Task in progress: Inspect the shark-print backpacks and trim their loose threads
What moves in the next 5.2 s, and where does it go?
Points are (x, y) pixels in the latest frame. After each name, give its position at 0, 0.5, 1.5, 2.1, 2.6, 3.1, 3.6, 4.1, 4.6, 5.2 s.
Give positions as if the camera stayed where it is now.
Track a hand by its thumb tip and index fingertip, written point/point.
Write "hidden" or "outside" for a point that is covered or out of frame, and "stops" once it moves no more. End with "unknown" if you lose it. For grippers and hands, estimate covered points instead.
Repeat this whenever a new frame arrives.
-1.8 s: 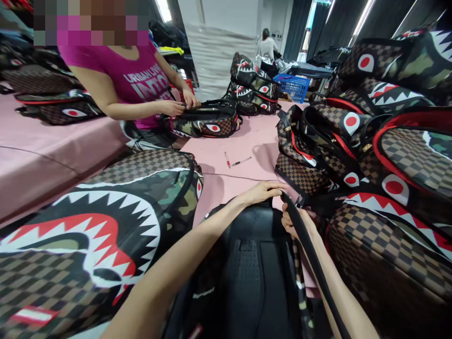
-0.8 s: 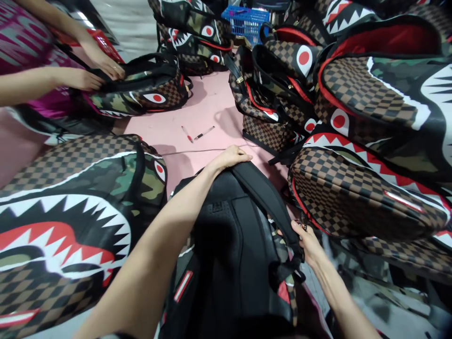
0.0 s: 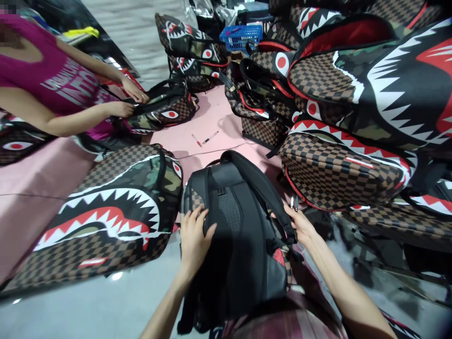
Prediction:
shark-print backpack with black padded back: (237, 235) (234, 243) (219, 209) (219, 205) (221, 205) (217, 204) (215, 209) (204, 212) (203, 231) (199, 275)
small thread snips: (294, 202) (298, 210) (217, 150) (212, 155) (212, 157) (218, 146) (175, 156) (184, 151) (188, 153) (190, 217)
left hand: (212, 222)/(208, 209) (192, 235)/(186, 220) (204, 162)/(208, 160) (201, 161)/(205, 163) (202, 162)/(206, 163) (188, 147)/(198, 148) (176, 165)/(180, 167) (139, 226)/(154, 224) (130, 236)/(157, 237) (151, 263)/(178, 256)
right hand: (282, 205)/(276, 211) (283, 212)/(278, 217) (218, 150)/(221, 148) (214, 156)/(216, 156) (213, 158)/(215, 159) (216, 148)/(220, 154) (177, 158)/(174, 158) (180, 162)/(187, 164) (182, 161)/(187, 159) (169, 227)/(198, 224)

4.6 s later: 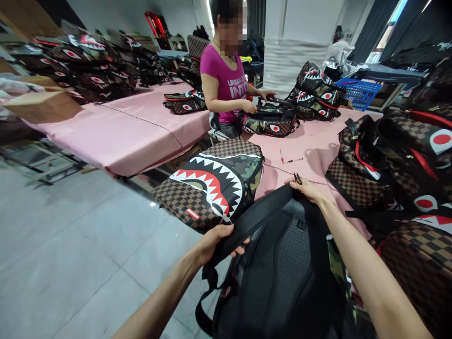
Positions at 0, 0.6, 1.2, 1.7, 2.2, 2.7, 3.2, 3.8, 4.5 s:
shark-print backpack with black padded back: (286, 268) (280, 329) outside (290, 299) (296, 315) (299, 309) (303, 318) (301, 308) (299, 316)
small thread snips: (297, 179) (294, 252) (347, 324) outside outside outside outside outside outside
left hand: (238, 226)/(245, 238) (254, 276)/(269, 284) (225, 310)/(234, 295) outside outside outside outside outside outside
right hand: (291, 183)/(291, 182) (277, 250)/(292, 261) (328, 321)/(323, 294) outside outside outside outside outside outside

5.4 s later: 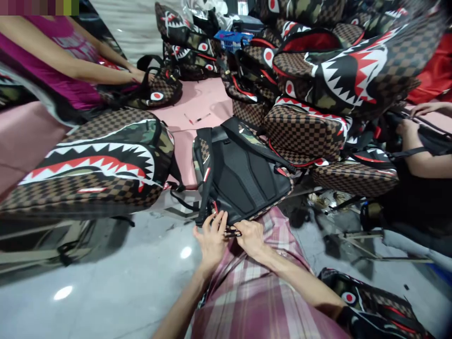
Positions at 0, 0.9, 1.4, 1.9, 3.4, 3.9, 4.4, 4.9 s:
shark-print backpack with black padded back: (240, 172) (245, 173) (259, 172) (237, 161) (223, 165) stops
small thread snips: (233, 233) (277, 202) (302, 185) (266, 162) (256, 165) (256, 165) (259, 167) (266, 169)
left hand: (226, 229)/(228, 212) (276, 207)/(275, 194) (260, 174)/(259, 172) (217, 157)/(220, 156) (206, 163)/(213, 163) (207, 165)/(214, 164) (209, 167)/(216, 165) (215, 170)/(222, 170)

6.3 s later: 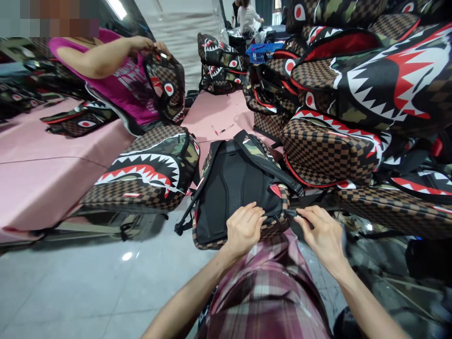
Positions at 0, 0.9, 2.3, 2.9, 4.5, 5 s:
small thread snips: (291, 214) (299, 213) (290, 218) (289, 223) (249, 162) (247, 172)
left hand: (262, 217)/(266, 214) (263, 219)/(267, 216) (212, 200)/(209, 194) (215, 206)/(218, 198) (221, 168)/(224, 167) (230, 170)/(230, 177)
right hand: (299, 217)/(296, 212) (302, 217)/(298, 214) (280, 220)/(284, 214) (281, 222)/(283, 219) (248, 161)/(246, 162) (246, 171)/(244, 170)

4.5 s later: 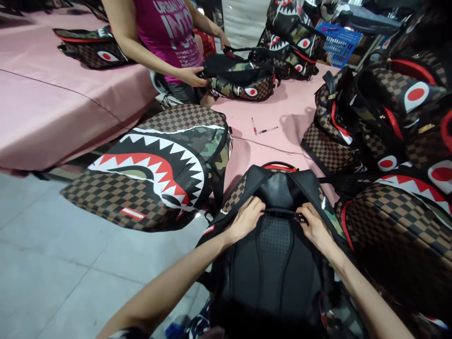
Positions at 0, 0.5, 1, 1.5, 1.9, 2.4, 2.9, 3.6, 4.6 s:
shark-print backpack with black padded back: (274, 250) (273, 257) (274, 263) (276, 266) (276, 261) (275, 261) (275, 261) (275, 268) (279, 270)
small thread snips: (301, 218) (293, 228) (291, 252) (294, 266) (293, 232) (284, 232) (280, 229) (283, 228) hidden
left hand: (261, 210)/(265, 210) (273, 221)/(268, 225) (277, 203)/(273, 208) (270, 232)/(269, 237) (266, 243)/(273, 242) (266, 242)/(272, 241) (268, 239)/(273, 240) (274, 230)/(279, 225) (272, 217)/(275, 220)
right hand: (300, 216)/(295, 214) (292, 226)/(287, 221) (291, 240)/(281, 237) (303, 260)/(287, 242) (286, 236)/(286, 220) (285, 230)/(284, 230) (284, 226)/(283, 226) (286, 228)/(284, 228) (291, 226)/(289, 224)

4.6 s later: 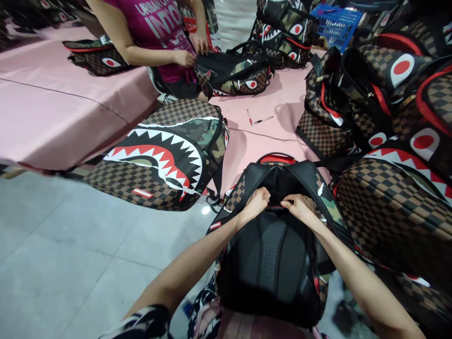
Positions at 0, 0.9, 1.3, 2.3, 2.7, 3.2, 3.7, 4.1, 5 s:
small thread snips: hidden hidden (289, 219) (289, 189) (293, 187) (315, 198) (344, 211) (341, 215) (348, 248)
left hand: (266, 196)/(269, 199) (280, 193)/(283, 194) (286, 201)/(283, 203) (274, 194)/(275, 194) (275, 191)/(276, 193) (224, 228)/(227, 213) (227, 175)/(239, 179) (227, 177)/(241, 180) (226, 216)/(233, 208)

